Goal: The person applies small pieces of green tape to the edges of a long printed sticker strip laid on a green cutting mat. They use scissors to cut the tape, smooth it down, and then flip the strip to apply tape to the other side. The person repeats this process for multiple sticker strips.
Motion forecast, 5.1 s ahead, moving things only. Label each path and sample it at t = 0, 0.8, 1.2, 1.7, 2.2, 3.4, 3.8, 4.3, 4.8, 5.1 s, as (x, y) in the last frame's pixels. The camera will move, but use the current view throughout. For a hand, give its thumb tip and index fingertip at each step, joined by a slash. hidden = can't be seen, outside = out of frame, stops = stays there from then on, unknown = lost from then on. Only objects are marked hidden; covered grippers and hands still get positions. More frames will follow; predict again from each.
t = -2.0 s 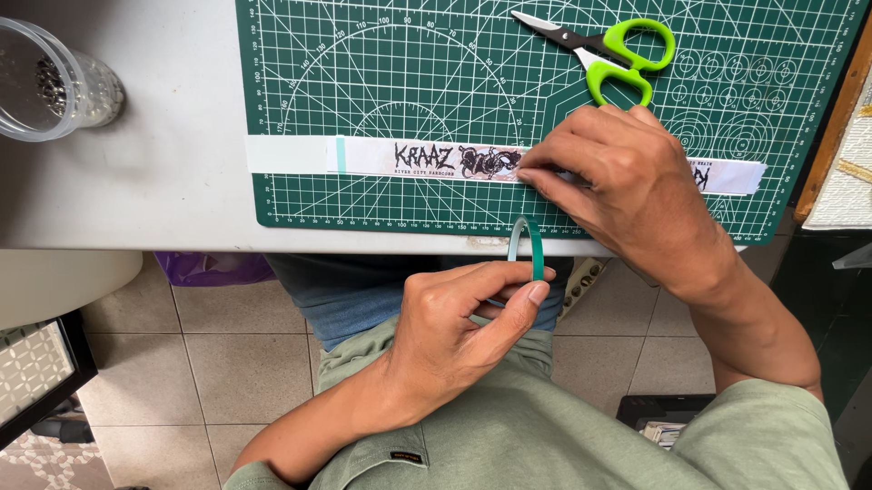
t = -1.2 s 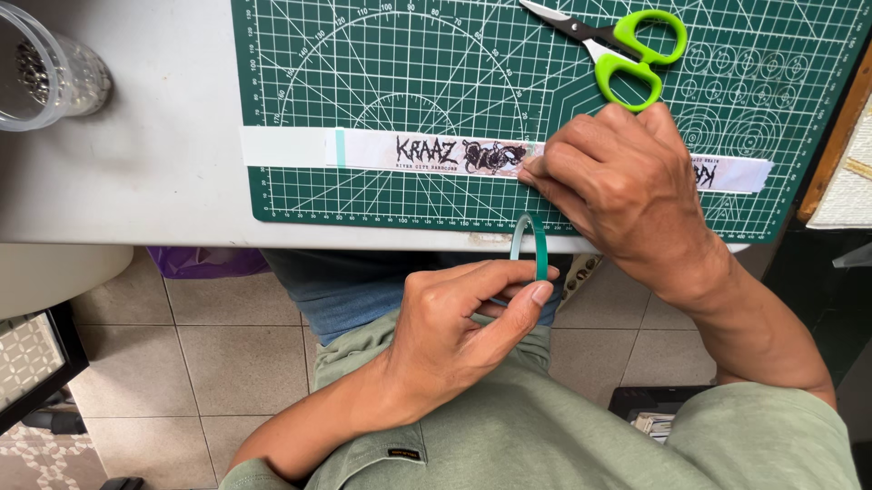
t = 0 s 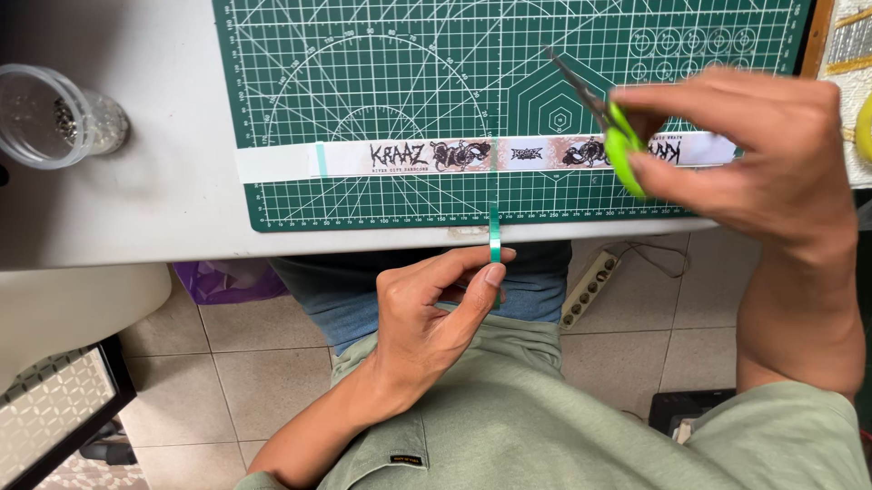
green-handled scissors: (609, 120) (579, 196) (558, 197) (554, 195) (556, 198) (663, 58) (663, 58) (663, 58) (663, 58) (656, 49)
roll of thin green tape: (495, 259) (488, 253) (488, 252) (487, 251) (483, 259) (550, 309) (566, 314) (624, 317) (671, 282) (673, 272)
left hand: (497, 268)/(505, 248) (491, 268)/(499, 250) (487, 269)/(496, 252) (486, 269)/(494, 251) (481, 275)/(490, 258) (559, 360)/(570, 348) (576, 363)/(591, 348) (636, 368)/(634, 344) (701, 280)/(692, 280) (699, 252)/(698, 264)
right hand: (628, 139)/(628, 83) (593, 223)/(591, 173) (590, 194)/(567, 168) (589, 189)/(565, 176) (587, 193)/(563, 176) (649, 172)/(633, 150) (598, 259)/(583, 248) (707, 226)/(702, 215) (725, 137)/(719, 122) (722, 113)/(721, 100)

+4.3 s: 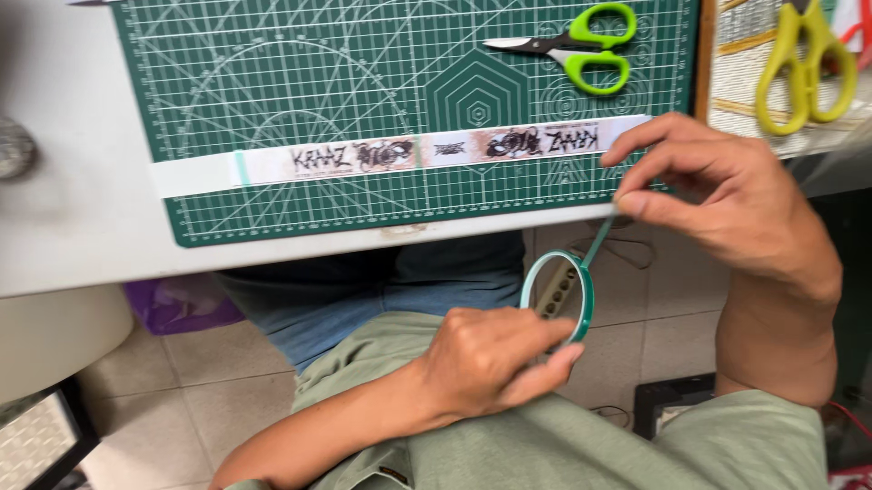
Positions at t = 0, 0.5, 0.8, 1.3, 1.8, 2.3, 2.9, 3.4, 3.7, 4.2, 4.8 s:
roll of thin green tape: (557, 301) (602, 263) (604, 254) (620, 244) (633, 243) (636, 238) (637, 237) stops
left hand: (571, 350)/(568, 327) (626, 258)/(623, 260) (623, 232)/(627, 244) (620, 302)/(621, 291) (643, 298)/(635, 278) (650, 282)/(647, 267) (655, 280)/(652, 266) (656, 279)/(651, 263) (655, 279)/(652, 260) (655, 277)/(650, 258) (656, 273)/(656, 253)
right hand: (627, 205)/(622, 196) (635, 120)/(629, 105) (629, 97)/(628, 84) (640, 92)/(641, 81) (639, 95)/(647, 86) (636, 102)/(644, 92) (635, 103)/(642, 88) (635, 103)/(641, 88) (633, 103)/(641, 89) (635, 103)/(642, 88) (652, 137)/(641, 113)

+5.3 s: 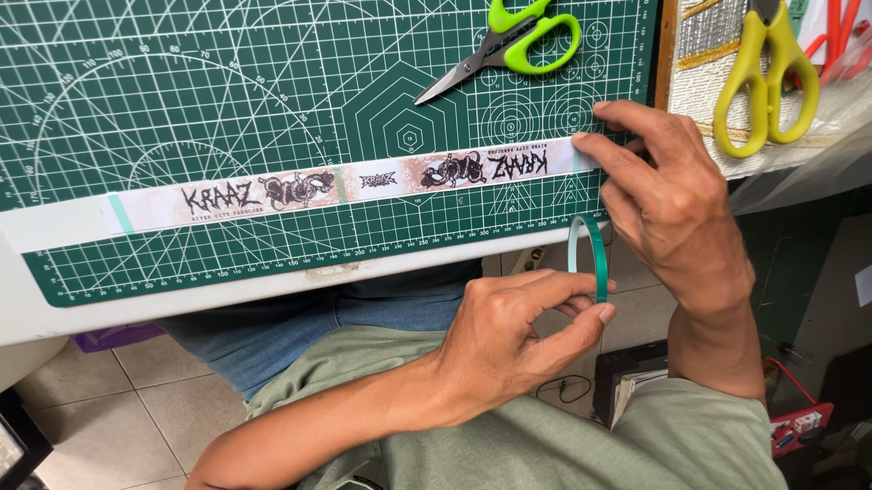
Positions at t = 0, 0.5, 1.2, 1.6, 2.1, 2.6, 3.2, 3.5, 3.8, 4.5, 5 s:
green-handled scissors: (495, 48) (495, 48) (495, 48) (495, 48) (493, 34) (652, 101) (672, 218) (663, 209) (656, 208) (666, 212) (617, 85)
roll of thin green tape: (587, 264) (589, 267) (588, 262) (586, 265) (585, 266) (587, 270) (596, 270) (597, 269) (598, 277) (599, 297) (385, 308)
left hand: (604, 315)/(600, 290) (606, 313)/(606, 285) (602, 309)/(599, 278) (599, 303)/(601, 273) (600, 307)/(604, 278) (602, 314)/(603, 285) (619, 331)/(608, 302) (623, 330)/(612, 300) unknown
right hand: (604, 173)/(584, 135) (614, 196)/(591, 158) (598, 209)/(578, 176) (634, 117)/(607, 84) (541, 38)/outside (661, 121)/(658, 49) (681, 244)/(719, 191) (663, 232)/(697, 184) (657, 223)/(689, 185) (677, 217)/(704, 188) (570, 140)/(589, 100)

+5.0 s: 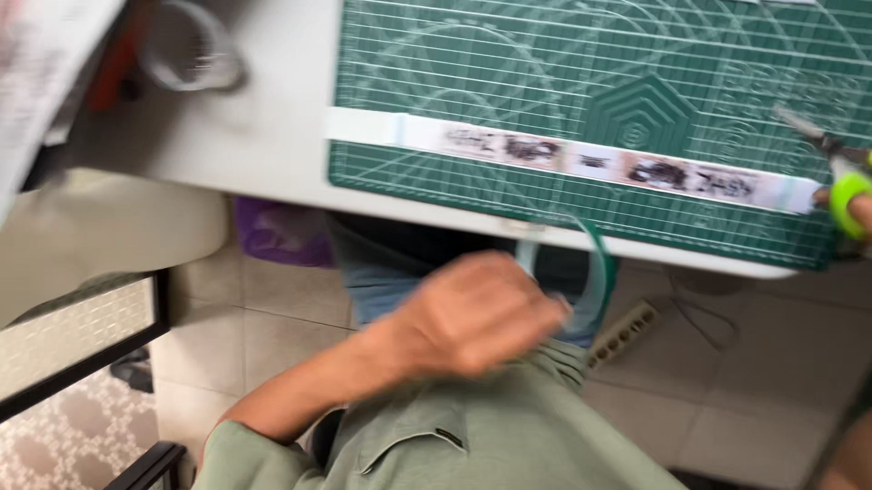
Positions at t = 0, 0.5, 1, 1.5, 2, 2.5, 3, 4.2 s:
green-handled scissors: (838, 157) (772, 48) (778, 40) stops
roll of thin green tape: (563, 272) (278, 110) (268, 109) stops
long white KRAAZ printed strip: (561, 155) (561, 155) (561, 155) (561, 155) (561, 149) (566, 147) (566, 147) (652, 177)
left hand: (538, 311)/(550, 296) (278, 163)/(297, 131) (302, 150)/(294, 126) (340, 148)/(324, 110) (330, 139)/(329, 121) (350, 124)/(351, 128) (356, 120)/(361, 137) (375, 119)/(367, 143)
right hand: (760, 199)/(797, 165) (670, 37)/(720, 28) (719, 58)/(740, 26) (511, 322)/(511, 299) (515, 313)/(515, 293) (512, 313)/(510, 295) (497, 320)/(495, 305) (705, 166)/(693, 114)

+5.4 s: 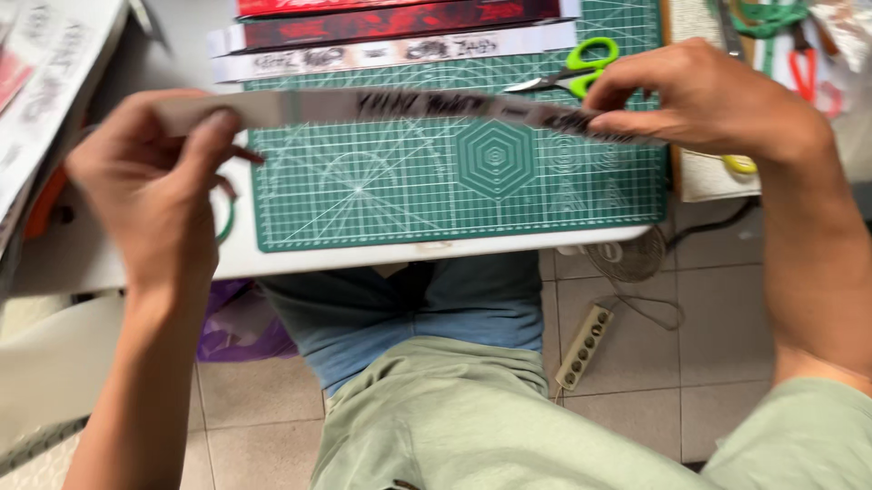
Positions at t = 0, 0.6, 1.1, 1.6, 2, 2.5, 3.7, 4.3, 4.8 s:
long white KRAAZ printed strip: (477, 108) (452, 168) (446, 174) (427, 174) (442, 173) stops
left hand: (228, 120)/(221, 115) (269, 170)/(287, 165) (258, 183)/(278, 166) (334, 255)/(302, 176) (329, 277)/(305, 176) (330, 273)/(303, 180) stops
right hand: (600, 131)/(592, 107) (569, 155)/(569, 154) (574, 190)/(576, 176) (460, 194)/(461, 178) (336, 163)/(318, 150) (334, 169)/(313, 152) (335, 175)/(316, 158) (334, 166)/(303, 150) (332, 164)/(292, 145)

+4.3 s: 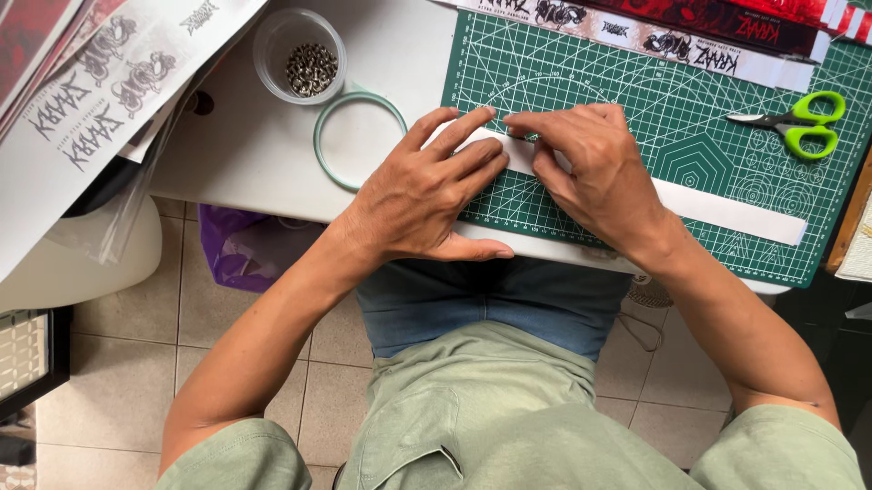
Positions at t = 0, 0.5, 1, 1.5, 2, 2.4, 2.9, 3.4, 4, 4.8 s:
left hand: (512, 259)/(494, 152) (512, 259)/(495, 153) (513, 259)/(491, 159) (504, 239)/(492, 158) (483, 212)/(492, 153) (481, 202)/(490, 158) (484, 205)/(491, 158) (485, 206)/(490, 157) (482, 213)/(489, 159) (481, 228)/(487, 171)
right hand: (532, 150)/(512, 124) (528, 146)/(503, 115) (524, 168)/(505, 144) (541, 204)/(523, 180) (504, 197)/(515, 167) (499, 185)/(513, 167) (505, 171)/(520, 166) (503, 161)/(515, 157) (503, 156)/(521, 143) (516, 157)/(531, 139)

